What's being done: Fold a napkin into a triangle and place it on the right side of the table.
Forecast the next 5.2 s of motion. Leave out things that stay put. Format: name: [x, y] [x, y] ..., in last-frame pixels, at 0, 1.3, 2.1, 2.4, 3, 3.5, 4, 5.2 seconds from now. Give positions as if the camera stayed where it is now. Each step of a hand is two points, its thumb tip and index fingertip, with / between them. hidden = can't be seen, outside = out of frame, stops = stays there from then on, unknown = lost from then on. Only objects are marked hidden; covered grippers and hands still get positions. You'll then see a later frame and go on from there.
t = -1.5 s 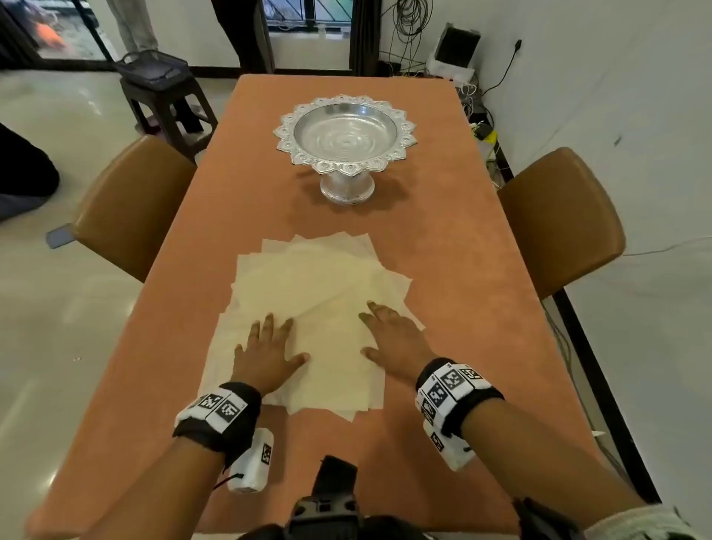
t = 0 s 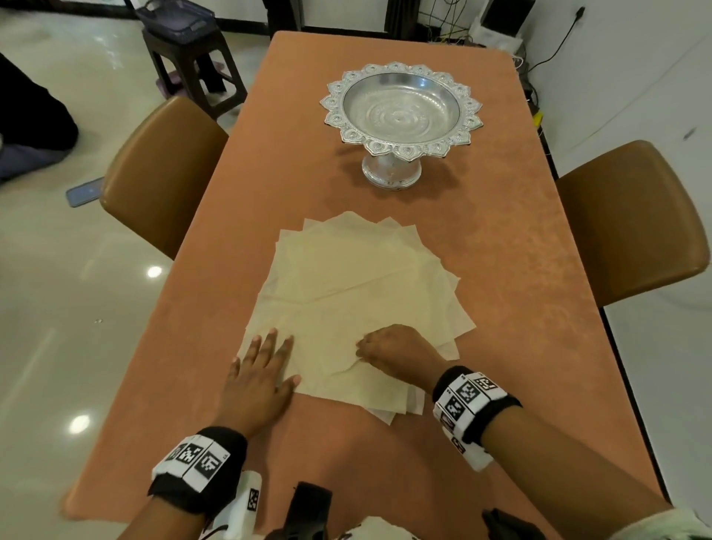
pile of cream napkins: [354, 306] [347, 293] [338, 296] [352, 256] [373, 218] [372, 206] [390, 215] [381, 199]
single cream napkin: hidden [412, 373] [412, 373] [412, 373] [412, 373] [412, 373] [418, 392] [454, 413]
left hand: [299, 372]/[285, 330] [323, 273]/[322, 243] [316, 325]/[313, 284] [300, 265]/[307, 251] [350, 249]/[354, 229] [350, 240]/[352, 220] [399, 452]/[374, 405] [370, 261]/[366, 235]
right hand: [369, 355]/[368, 359] [360, 265]/[375, 237] [373, 272]/[383, 247] [394, 234]/[399, 225] [409, 259]/[398, 230] [409, 232]/[405, 216] [449, 415]/[462, 364] [407, 261]/[407, 238]

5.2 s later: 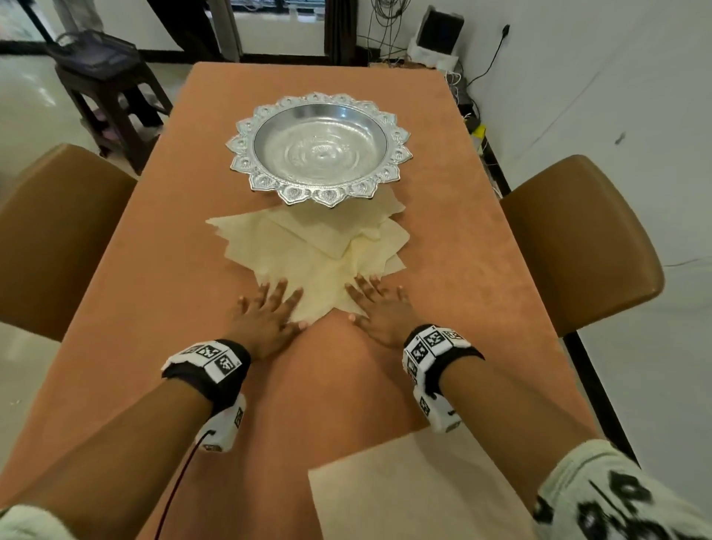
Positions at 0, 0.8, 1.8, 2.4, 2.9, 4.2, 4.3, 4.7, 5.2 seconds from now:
single cream napkin: [417, 501] outside [402, 435] [403, 406] [414, 538] outside stops
left hand: [305, 321]/[300, 287] [358, 464]/[346, 402] [319, 331]/[317, 330] [328, 482]/[323, 459] outside outside outside [393, 491]/[372, 440] [367, 485]/[326, 435]
right hand: [349, 315]/[348, 285] [461, 476]/[449, 415] [460, 328]/[447, 326] [490, 471]/[474, 455] outside outside/[458, 537] outside [406, 491]/[418, 436] [468, 492]/[490, 440]

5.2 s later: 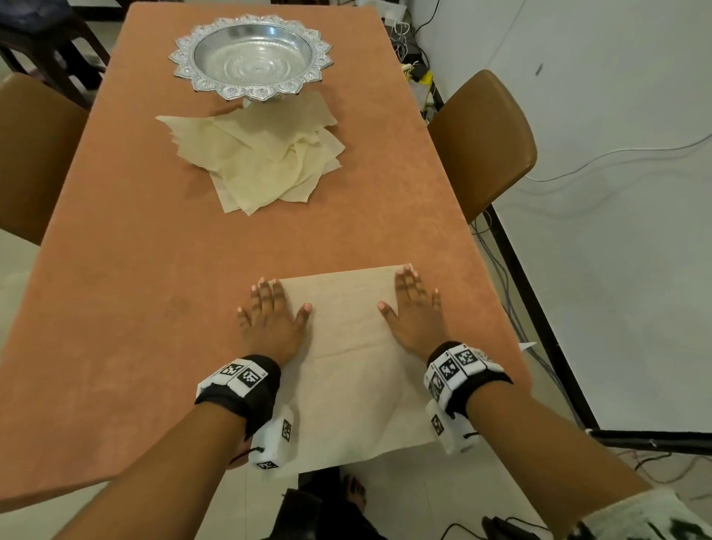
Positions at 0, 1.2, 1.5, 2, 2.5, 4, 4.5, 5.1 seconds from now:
single cream napkin: [350, 362] [350, 362] [350, 362] [350, 362] [350, 362] [347, 338] [344, 326] [347, 313]
left hand: [307, 304]/[276, 281] [286, 345]/[260, 315] [326, 307]/[312, 279] [345, 359]/[329, 322] [338, 370]/[319, 331] [318, 261]/[318, 236] [307, 259]/[301, 249] [294, 240]/[295, 239]
right hand: [382, 302]/[400, 271] [404, 334]/[419, 299] [347, 309]/[355, 276] [357, 361]/[367, 320] [385, 365]/[391, 323] [357, 257]/[349, 242] [359, 254]/[356, 243] [377, 238]/[374, 233]

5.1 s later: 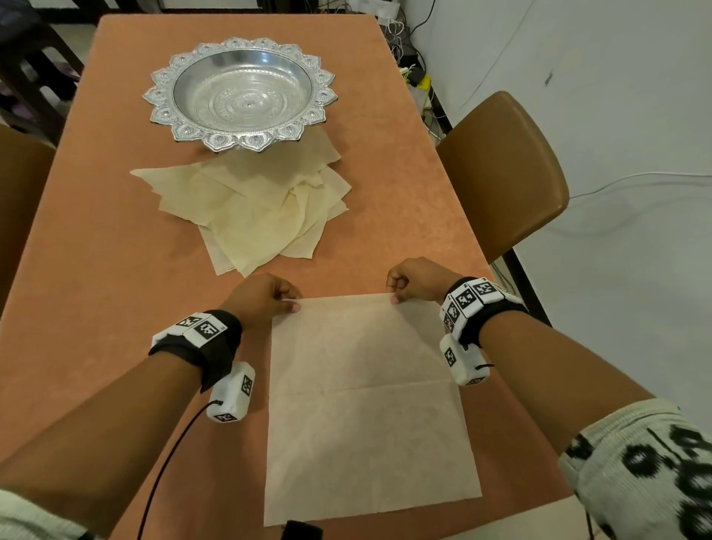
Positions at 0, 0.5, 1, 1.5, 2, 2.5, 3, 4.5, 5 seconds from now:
single cream napkin: [365, 399] [360, 394] [366, 399] [375, 436] [369, 434] [367, 434] [382, 516] [378, 494] [378, 494]
left hand: [299, 308]/[300, 307] [291, 304]/[280, 308] [284, 348]/[283, 345] [286, 489]/[283, 479] [291, 521]/[278, 501] [279, 507]/[264, 503] outside [395, 472]/[371, 420] [377, 476]/[352, 426]
right hand: [394, 301]/[390, 293] [428, 293]/[424, 288] [445, 316]/[439, 315] [475, 450]/[470, 444] [469, 478]/[464, 465] [474, 466]/[465, 462] [481, 525]/[471, 491] [422, 462]/[424, 409] [424, 463]/[425, 408]

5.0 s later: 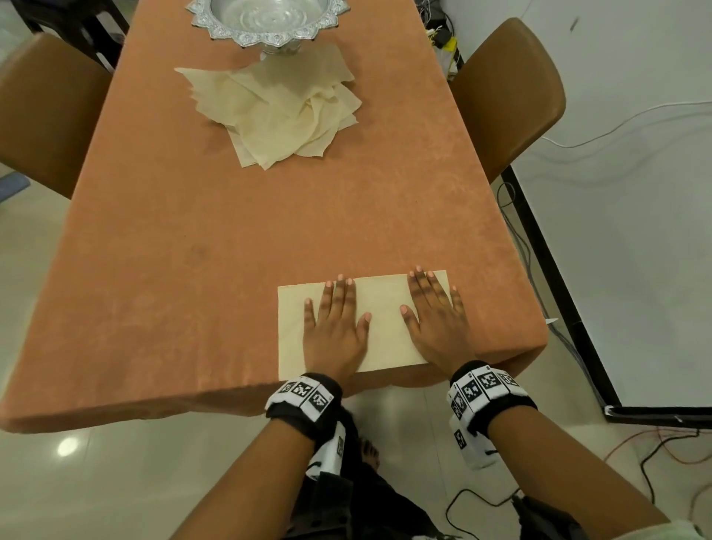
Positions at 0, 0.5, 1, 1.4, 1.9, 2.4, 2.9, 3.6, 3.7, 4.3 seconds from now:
single cream napkin: [367, 325] [367, 325] [374, 327] [365, 324] [367, 326] [364, 300] [367, 245] [387, 245] [388, 251] [387, 260]
left hand: [365, 311]/[348, 278] [292, 298]/[281, 274] [298, 292]/[297, 296] [326, 258]/[328, 250] [407, 251]/[411, 240] [380, 218]/[380, 212] [342, 173]/[342, 169] [348, 217]/[347, 221] [348, 235]/[346, 237] [352, 290]/[339, 283]
right hand: [406, 307]/[412, 273] [414, 300]/[422, 269] [439, 262]/[425, 260] [438, 238]/[429, 227] [462, 297]/[459, 292] [422, 234]/[429, 221] [404, 183]/[403, 184] [421, 226]/[414, 228] [427, 247]/[419, 250] [416, 294]/[420, 293]

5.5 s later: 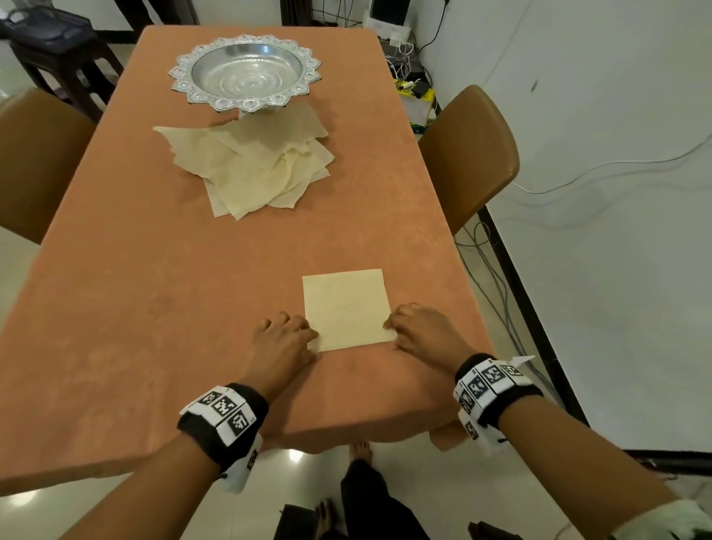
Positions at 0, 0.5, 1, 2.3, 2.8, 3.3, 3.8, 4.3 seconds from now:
single cream napkin: [347, 310] [350, 327] [353, 392] [351, 380] [353, 370] stops
left hand: [309, 377]/[306, 355] [305, 356]/[296, 364] [328, 439]/[314, 428] [311, 345]/[312, 325] [303, 329]/[299, 319] [332, 374]/[324, 344] [346, 350]/[334, 319] [341, 351]/[332, 316]
right hand: [390, 340]/[382, 325] [404, 360]/[397, 357] [401, 417]/[401, 408] [388, 327]/[382, 312] [385, 316]/[378, 307] [384, 345]/[393, 313] [363, 352]/[368, 316] [365, 352]/[369, 316]

